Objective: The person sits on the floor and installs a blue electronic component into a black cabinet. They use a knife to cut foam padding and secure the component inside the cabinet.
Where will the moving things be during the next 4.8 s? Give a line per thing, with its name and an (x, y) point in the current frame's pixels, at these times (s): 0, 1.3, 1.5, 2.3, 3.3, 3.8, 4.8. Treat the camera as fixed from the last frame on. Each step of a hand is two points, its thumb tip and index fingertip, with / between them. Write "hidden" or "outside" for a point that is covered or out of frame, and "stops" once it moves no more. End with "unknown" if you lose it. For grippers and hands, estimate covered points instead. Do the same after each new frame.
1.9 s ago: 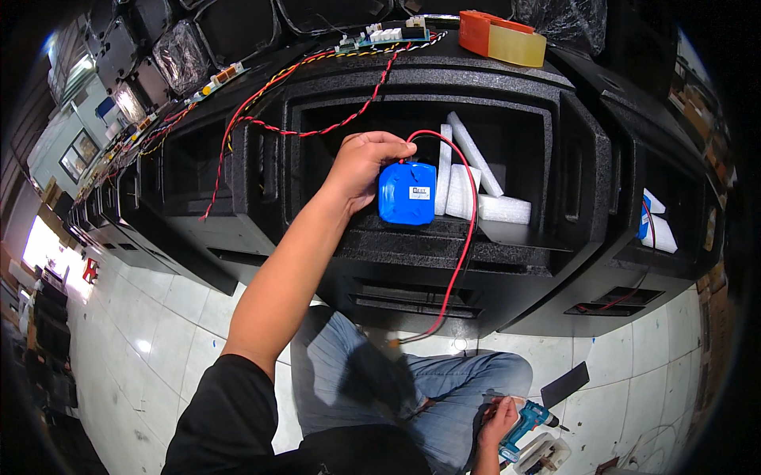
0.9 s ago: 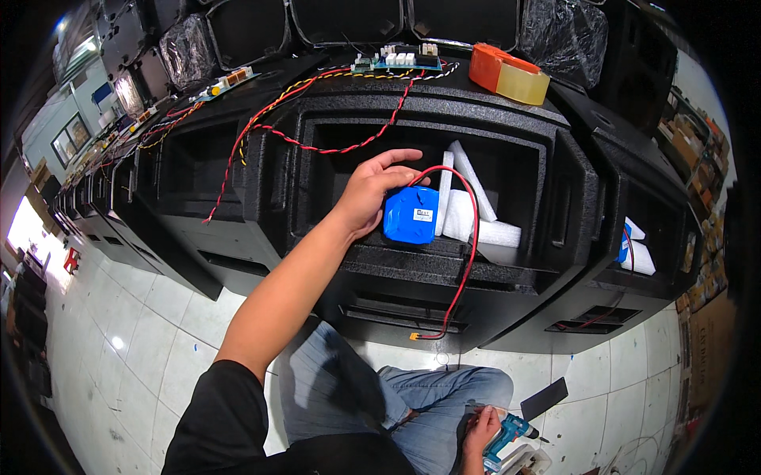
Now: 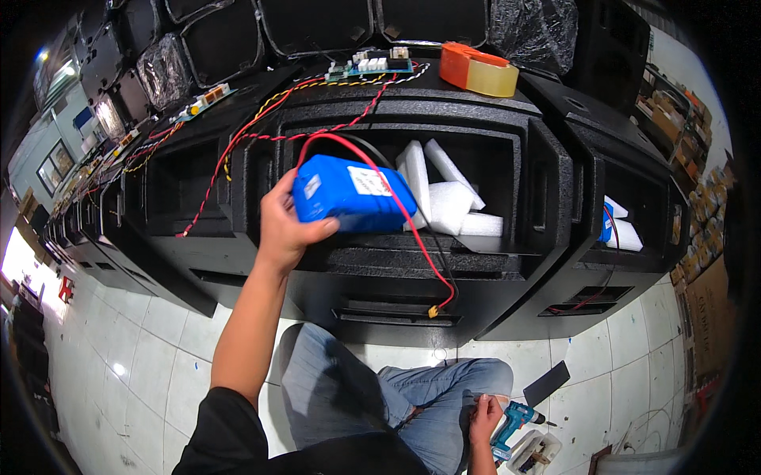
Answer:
blue battery pack with red and black leads: (352, 196) (348, 468) (348, 473) (351, 450) (343, 456) (347, 462) (350, 455)
left hand: (341, 224)/(323, 168) outside/(343, 458) outside/(340, 462) (307, 467)/(337, 439) (311, 470)/(361, 436) (311, 474)/(360, 447) (313, 464)/(350, 436)
right hand: (484, 394)/(476, 404) (364, 395)/(371, 390) (365, 399)/(372, 393) (437, 382)/(443, 378) (438, 331)/(441, 301) (432, 329)/(443, 301) (462, 324)/(447, 326)

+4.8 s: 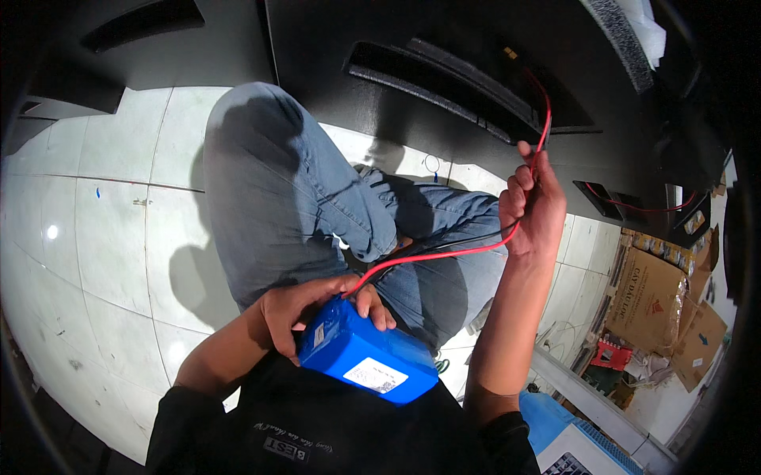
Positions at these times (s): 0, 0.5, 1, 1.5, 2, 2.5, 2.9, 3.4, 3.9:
blue battery pack with red and black leads: (369, 355) (382, 356) (392, 380) (389, 381) (371, 351) (348, 343) (344, 337) (387, 312) (434, 238)
left hand: (297, 369)/(360, 313) (308, 357)/(411, 311) (331, 374)/(433, 351) (310, 376)/(422, 361) (274, 323)/(347, 299) (266, 333)/(325, 296) (271, 319)/(332, 286) (313, 291)/(377, 252) (340, 192)/(437, 158)
right hand: (549, 155)/(525, 146) (429, 270)/(435, 228) (421, 274)/(427, 288) (416, 271)/(426, 286) (577, 222)/(559, 201) (503, 129)/(482, 124) (503, 110)/(482, 105) (479, 51)/(491, 46) (539, 134)/(480, 104)

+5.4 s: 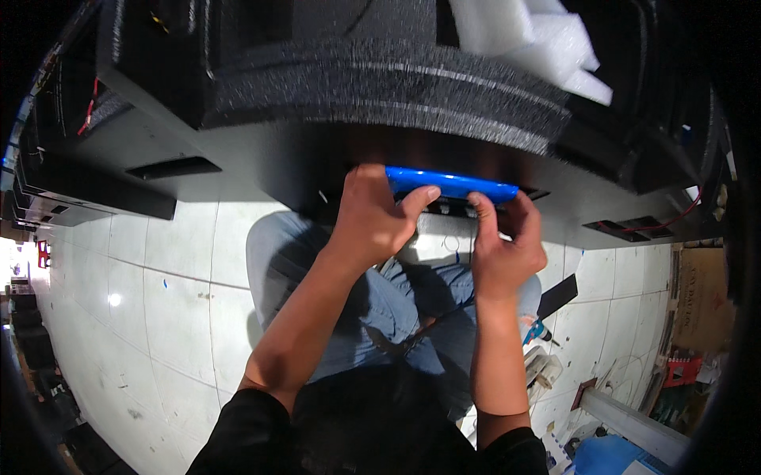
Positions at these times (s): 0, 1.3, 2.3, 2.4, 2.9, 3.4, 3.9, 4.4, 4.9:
blue battery pack with red and black leads: (449, 185) (411, 167) (452, 183) stops
small white foam block: (556, 47) (556, 47) (531, 16) outside (293, 226) (324, 217) (326, 213) (322, 204) (320, 203)
left hand: (434, 192)/(409, 188) (388, 170)/(375, 142) (527, 43)/outside (510, 1)/outside (293, 269)/(227, 236) (338, 250)/(260, 225) (343, 246)/(289, 226) (346, 226)/(294, 212) (346, 224)/(298, 210)
right hand: (476, 195)/(511, 190) (387, 304)/(394, 284) (391, 285)/(398, 272) (389, 284)/(396, 270) (391, 301)/(398, 285) (395, 305)/(403, 290) (391, 305)/(399, 291) (383, 306)/(390, 289) (381, 304)/(387, 289)

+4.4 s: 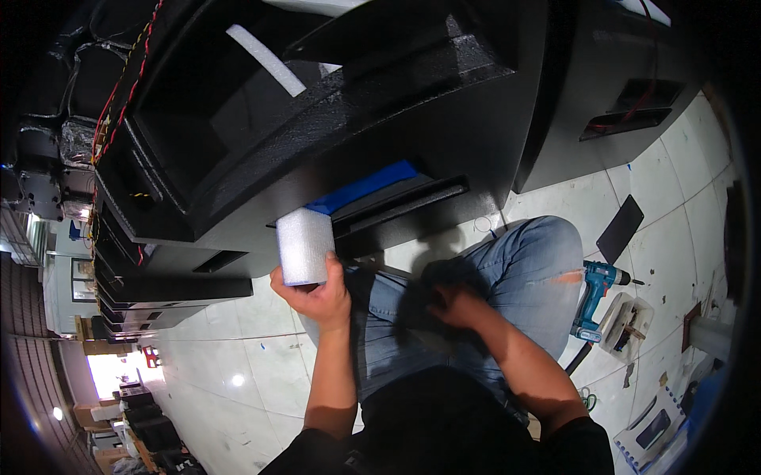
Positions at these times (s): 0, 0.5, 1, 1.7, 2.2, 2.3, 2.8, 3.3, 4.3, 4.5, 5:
small white foam block: (306, 247) (302, 247) (312, 255) (305, 241) (304, 240) (301, 240) (296, 240) (291, 243) (286, 243) (277, 231) (273, 214)
left hand: (331, 256)/(286, 261) (327, 255)/(288, 258) (331, 263)/(293, 257) (340, 261)/(288, 229) (340, 253)/(294, 220) (338, 254)/(292, 226) (320, 253)/(289, 249) (313, 253)/(285, 252) (307, 253)/(243, 149) (299, 244)/(252, 138) (290, 217)/(258, 138)
right hand: (428, 309)/(434, 291) (424, 307)/(429, 292) (408, 315)/(410, 286) (346, 265)/(326, 227) (335, 261)/(328, 223) (337, 263)/(327, 225) (356, 233)/(323, 214) (352, 246)/(324, 216) (334, 265)/(344, 221) (336, 255)/(343, 217) (332, 231)/(347, 203)

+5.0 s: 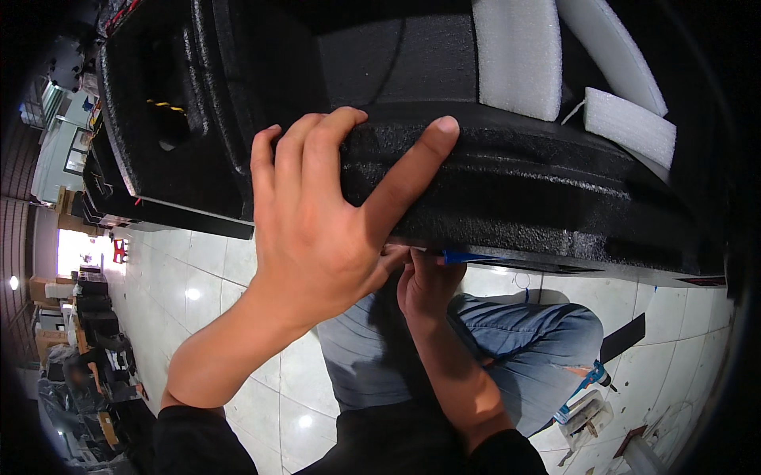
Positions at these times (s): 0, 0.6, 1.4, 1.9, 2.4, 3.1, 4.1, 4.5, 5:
blue battery pack with red and black leads: (473, 258) (473, 258) (473, 258) (473, 258) (473, 258) (473, 258) (473, 258) (473, 258) (505, 259)
small white foam block: (630, 128) (630, 128) (630, 128) (630, 128) (630, 128) (592, 74) (503, 350) (533, 316) (528, 319)
left hand: (392, 234)/(442, 130) (401, 225)/(458, 151) (419, 229)/(482, 185) (445, 276)/(468, 258) (434, 328)/(463, 326) (561, 79)/(579, 37) (469, 323)/(472, 295) (515, 245)/(519, 261) (526, 242)/(520, 258)
right hand: (407, 246)/(434, 220) (411, 229)/(426, 216) (502, 296)/(514, 283) (507, 329)/(514, 323) (485, 329)/(495, 319) (476, 328)/(486, 316) (498, 376)/(515, 344) (527, 335)/(541, 322) (525, 337)/(533, 323)

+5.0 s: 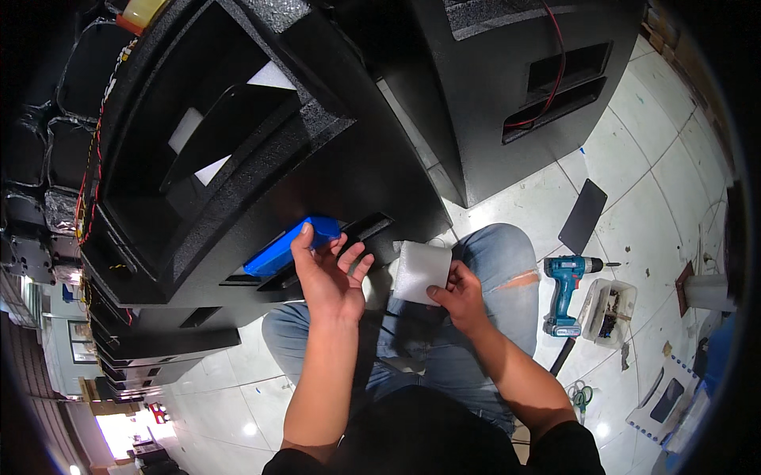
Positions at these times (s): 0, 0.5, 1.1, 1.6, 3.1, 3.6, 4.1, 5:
blue battery pack with red and black leads: (289, 247) (290, 247) (290, 247) (291, 246) (295, 259) (305, 270) (300, 275) (298, 285)
small white foam block: (422, 273) (422, 286) (426, 281) (435, 275) (438, 269) (351, 236) (343, 234) (335, 236)
left hand: (303, 227)/(336, 237) (395, 266)/(396, 257) (346, 253)/(364, 237) (323, 209)/(346, 209) (336, 253)/(347, 255) (338, 296)/(334, 269) (331, 309)/(329, 274) (307, 319)/(327, 295)
right hand: (429, 289)/(434, 274) (435, 295)/(432, 274) (436, 288)/(433, 268) (440, 280)/(437, 259) (440, 286)/(451, 258) (374, 274)/(365, 234) (373, 271)/(351, 235) (342, 260)/(366, 234)

